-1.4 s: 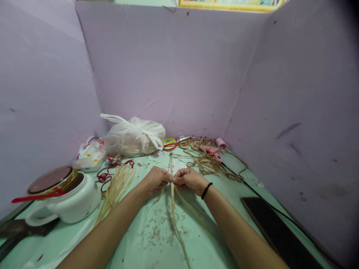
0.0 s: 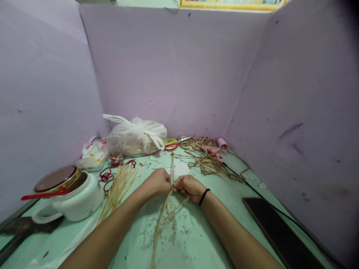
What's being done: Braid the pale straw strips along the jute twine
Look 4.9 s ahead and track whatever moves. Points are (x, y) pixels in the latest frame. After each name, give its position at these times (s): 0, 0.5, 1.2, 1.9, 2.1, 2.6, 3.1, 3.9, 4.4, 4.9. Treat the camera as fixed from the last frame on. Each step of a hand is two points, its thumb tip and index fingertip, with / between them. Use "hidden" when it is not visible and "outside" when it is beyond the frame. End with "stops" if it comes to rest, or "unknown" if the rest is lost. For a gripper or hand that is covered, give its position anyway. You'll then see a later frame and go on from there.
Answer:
straw braid on jute twine: (172, 186) (173, 184) (174, 186) (177, 185) (177, 185) (177, 186) (176, 187) (175, 187) (176, 180) (177, 186)
left hand: (170, 189)/(169, 192) (172, 190)/(171, 193) (176, 187)/(176, 190) (178, 187)/(178, 192) (177, 187)/(177, 192) (177, 188)/(177, 191) (177, 186)/(177, 189) (174, 191)/(174, 195) unknown
right hand: (175, 187)/(175, 186) (176, 188)/(177, 188) (176, 190)/(177, 187) (178, 187)/(179, 190) (180, 187)/(181, 191) (180, 193)/(177, 197) (182, 183)/(181, 191) (179, 190)/(180, 193) (181, 190)/(183, 192) (178, 188)/(179, 191)

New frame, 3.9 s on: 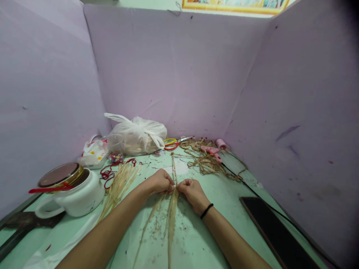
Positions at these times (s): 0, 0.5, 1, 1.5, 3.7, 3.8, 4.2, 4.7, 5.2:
pale straw strip: hidden hidden hidden hidden (142, 161) (161, 161) (195, 200) (196, 199) hidden
right hand: (179, 189)/(180, 191) (181, 189)/(182, 190) (177, 186)/(179, 189) (178, 189)/(178, 191) (143, 150)/(143, 152) (153, 146)/(154, 147) (181, 187)/(183, 189) (181, 185)/(181, 189) (182, 190)/(183, 191)

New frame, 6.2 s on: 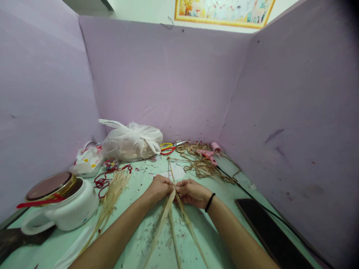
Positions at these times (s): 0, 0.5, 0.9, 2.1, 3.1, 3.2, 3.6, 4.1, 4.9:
left hand: (175, 190)/(176, 193) (175, 193)/(171, 196) (172, 194)/(171, 196) (178, 195)/(180, 198) (175, 195)/(174, 197) (175, 194)/(173, 197) (175, 194)/(172, 197) (174, 199)/(174, 199) (183, 212)/(183, 212)
right hand: (174, 190)/(176, 188) (176, 193)/(179, 193) (178, 193)/(180, 193) (176, 195)/(176, 196) (176, 205)/(174, 209) (176, 212)/(175, 214) (192, 194)/(191, 198) (177, 197)/(179, 199) (178, 198)/(179, 199)

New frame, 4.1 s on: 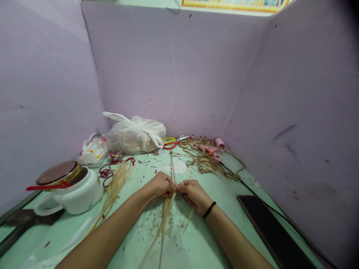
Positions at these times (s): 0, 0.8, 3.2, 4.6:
straw braid on jute twine: (174, 187) (174, 179) (173, 179) (175, 190)
left hand: (175, 191)/(175, 191) (184, 204)/(183, 204) (178, 201)/(178, 202) (175, 192)/(171, 194)

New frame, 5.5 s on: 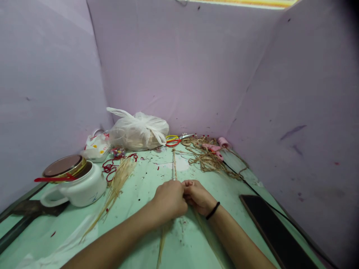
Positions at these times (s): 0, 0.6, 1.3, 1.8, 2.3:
straw braid on jute twine: (175, 177) (176, 186) (178, 189) (177, 189) (175, 177)
left hand: (182, 199)/(180, 199) (175, 194)/(174, 196) (178, 191)/(174, 194) (174, 195)/(173, 198) (179, 201)/(179, 201)

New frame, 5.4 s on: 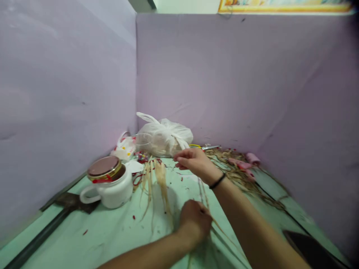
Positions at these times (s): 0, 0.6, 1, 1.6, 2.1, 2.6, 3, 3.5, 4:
straw braid on jute twine: (207, 205) (209, 208) stops
pale straw strip: (179, 146) (208, 246) (210, 243) hidden hidden hidden hidden hidden hidden
left hand: (208, 218)/(213, 223) (211, 216)/(211, 221) (212, 217)/(208, 225) (210, 222)/(208, 232) (214, 213)/(212, 219) (209, 215)/(208, 217) (209, 215)/(208, 217) (211, 215)/(208, 217) (211, 215)/(210, 219)
right hand: (178, 164)/(175, 162) (211, 213)/(214, 216) (210, 215)/(214, 219) (210, 216)/(213, 219) (212, 217)/(212, 217) (213, 218)/(215, 221) (232, 213)/(232, 215) (212, 213)/(208, 209) (212, 217)/(213, 219)

